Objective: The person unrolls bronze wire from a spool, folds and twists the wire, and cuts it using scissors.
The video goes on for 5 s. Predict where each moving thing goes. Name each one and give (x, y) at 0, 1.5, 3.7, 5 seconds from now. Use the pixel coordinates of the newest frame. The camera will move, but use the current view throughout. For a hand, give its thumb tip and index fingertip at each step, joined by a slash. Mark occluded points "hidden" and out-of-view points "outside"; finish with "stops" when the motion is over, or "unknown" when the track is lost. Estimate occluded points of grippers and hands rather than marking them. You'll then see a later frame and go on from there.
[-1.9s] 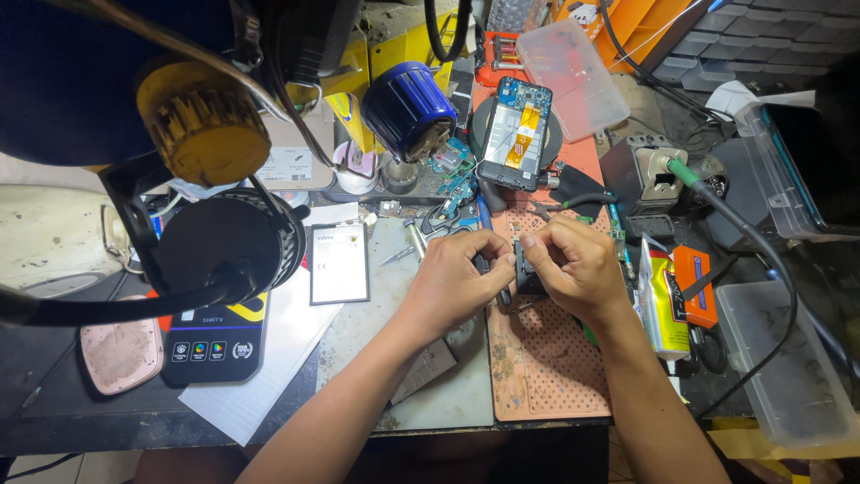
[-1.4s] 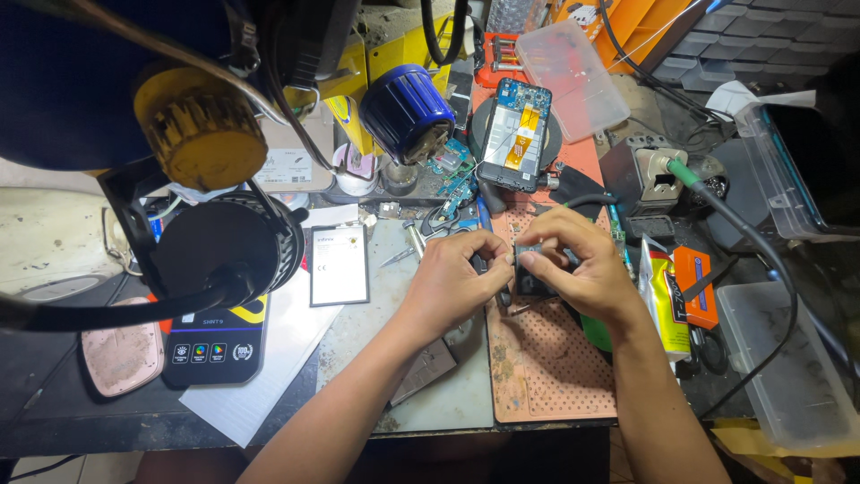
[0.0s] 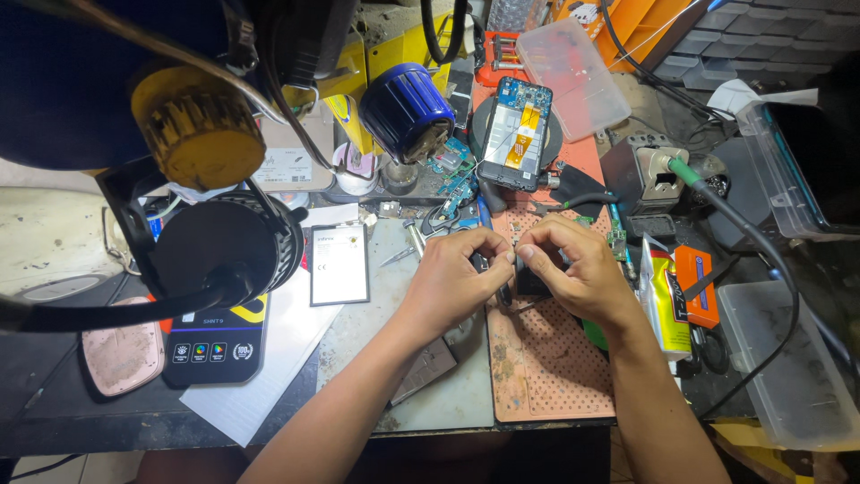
left hand: (508, 257)/(505, 261) (504, 257)/(503, 260) (442, 200)/(441, 207) (446, 200)/(445, 206)
right hand: (521, 244)/(522, 254) (521, 243)/(522, 255) (623, 455)/(634, 478) (503, 270)/(506, 242)

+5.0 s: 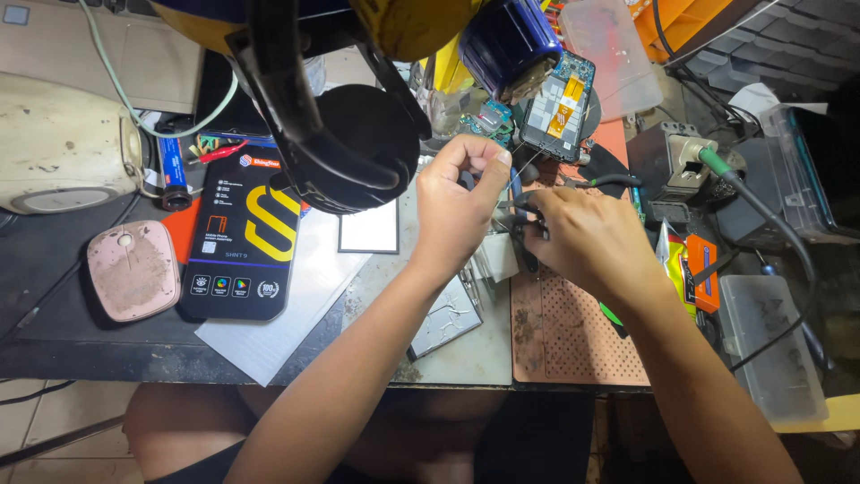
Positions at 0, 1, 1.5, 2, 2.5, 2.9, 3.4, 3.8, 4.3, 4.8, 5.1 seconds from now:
black-handled scissors: (527, 219) (578, 226) (580, 233) (592, 254) (602, 251) (581, 251) (548, 251) stops
left hand: (503, 153)/(501, 159) (531, 174)/(534, 177) (537, 182)/(536, 185) (526, 181)/(521, 189) (465, 177)/(457, 181) (451, 179)/(451, 166) (455, 176)/(450, 155) (458, 175)/(451, 155) (467, 179)/(467, 167) (470, 173)/(470, 162) (471, 170)/(475, 166)
right hand: (535, 236)/(541, 208) (584, 259)/(589, 229) (578, 260)/(590, 243) (593, 280)/(600, 260) (603, 262)/(615, 255) (524, 209)/(508, 197) (517, 205)/(515, 197) (515, 205)/(520, 207) (524, 206)/(528, 201) (511, 203)/(517, 200) (509, 206)/(518, 197)

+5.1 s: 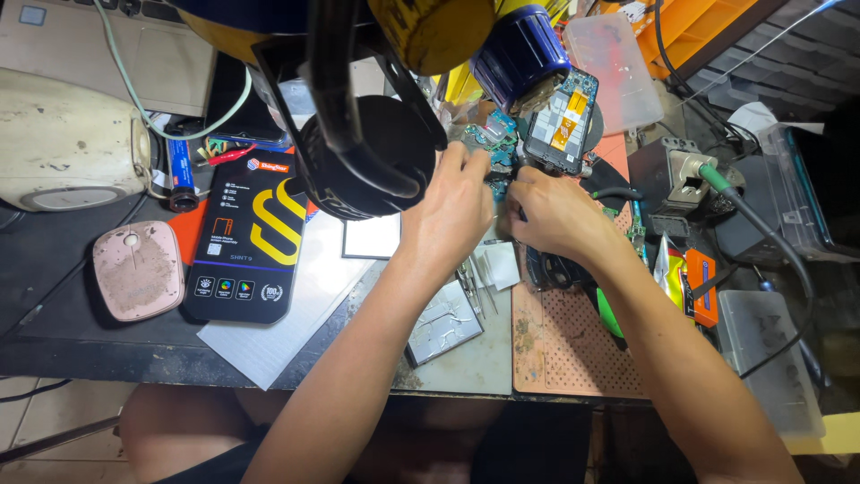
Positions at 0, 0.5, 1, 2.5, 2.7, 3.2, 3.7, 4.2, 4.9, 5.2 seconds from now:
left hand: (477, 182)/(480, 178) (487, 210)/(482, 206) (484, 200)/(479, 191) (483, 190)/(479, 181) (482, 189)/(478, 181) (483, 187)/(480, 180) (482, 200)/(485, 188) (487, 204)/(494, 196) (551, 185)/(551, 186) (566, 190)/(568, 190)
right hand: (513, 218)/(521, 209) (522, 209)/(518, 196) (519, 213)/(512, 195) (516, 216)/(525, 210) (525, 207)/(517, 198) (513, 214)/(508, 200) (514, 213)/(510, 200) (511, 211)/(512, 194) (572, 190)/(545, 184) (568, 198)/(565, 195)

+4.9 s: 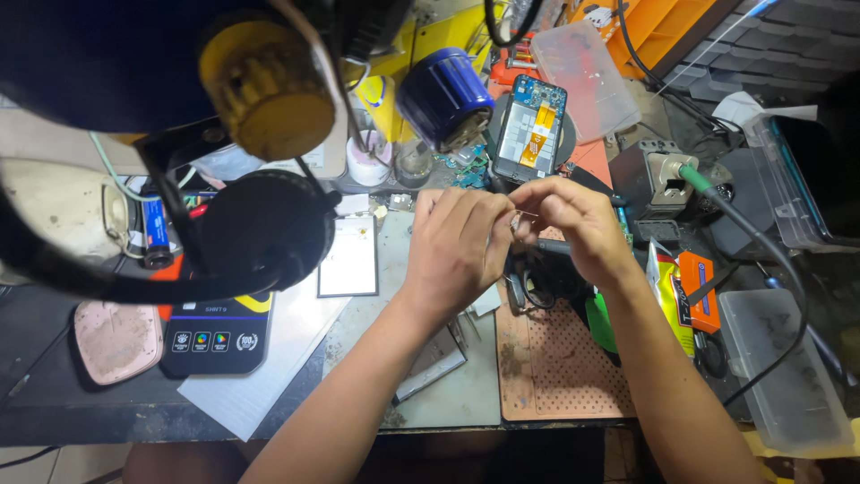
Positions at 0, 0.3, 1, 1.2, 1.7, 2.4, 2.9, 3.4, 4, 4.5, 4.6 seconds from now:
thin piece of bronze wire: (524, 214) (523, 216) (537, 217) (538, 222) stops
left hand: (508, 210)/(509, 210) (522, 214)/(525, 213) (536, 222)/(535, 204) (536, 223)/(539, 215) (533, 219)/(538, 215) (536, 223)/(544, 223) (538, 221)/(544, 224) (539, 226)/(544, 228) (531, 222)/(536, 222) (537, 228)/(542, 228) (538, 228)/(543, 228)
right hand: (539, 209)/(515, 203) (533, 218)/(530, 215) (546, 222)/(542, 217) (545, 225)/(545, 218) (545, 226)/(544, 218) (554, 225)/(539, 248) (549, 226)/(539, 233) (557, 226)/(548, 247) (546, 231)/(544, 220) (553, 223)/(547, 236) (555, 221)/(548, 239)

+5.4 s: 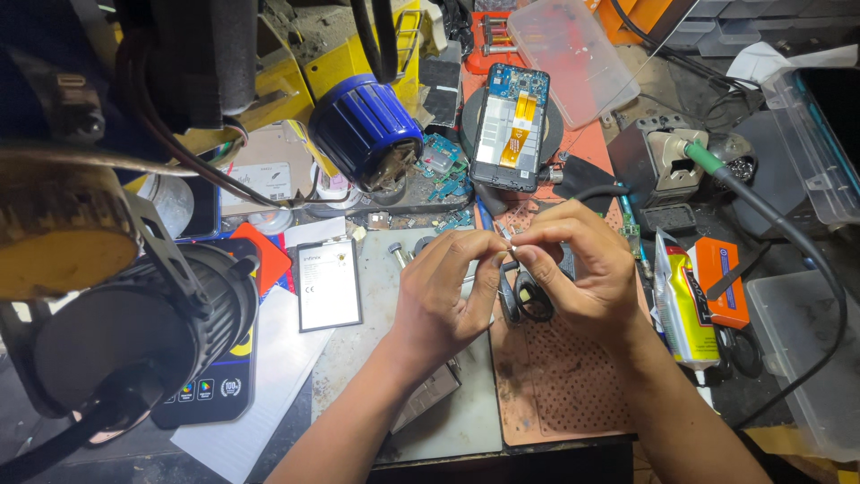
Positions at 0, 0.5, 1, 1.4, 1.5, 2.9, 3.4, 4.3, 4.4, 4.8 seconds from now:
right hand: (519, 248)/(516, 235) (525, 239)/(520, 254) (536, 257)/(527, 223) (519, 243)/(513, 245) (521, 242)/(517, 250) stops

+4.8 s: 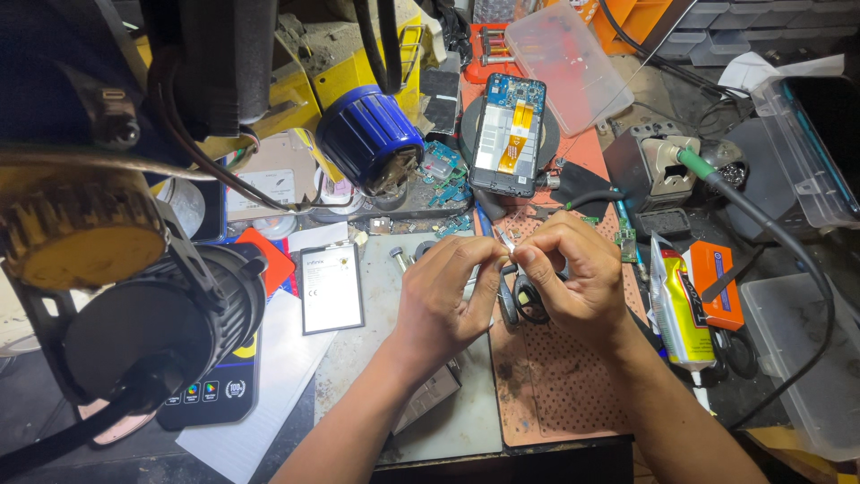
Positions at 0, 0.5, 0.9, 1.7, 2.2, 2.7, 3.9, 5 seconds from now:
left hand: (500, 253)/(505, 255) (487, 247)/(490, 250) (515, 264)/(514, 266) (492, 245)/(495, 240) (496, 251)/(493, 233) (495, 247)/(499, 246) (494, 248)/(499, 254) (489, 249)/(494, 256)
right hand: (518, 244)/(516, 256) (509, 251)/(497, 232) (529, 248)/(521, 256) (509, 257)/(498, 257) (518, 245)/(513, 238) (535, 232)/(506, 264) (510, 245)/(505, 259) (511, 247)/(502, 255)

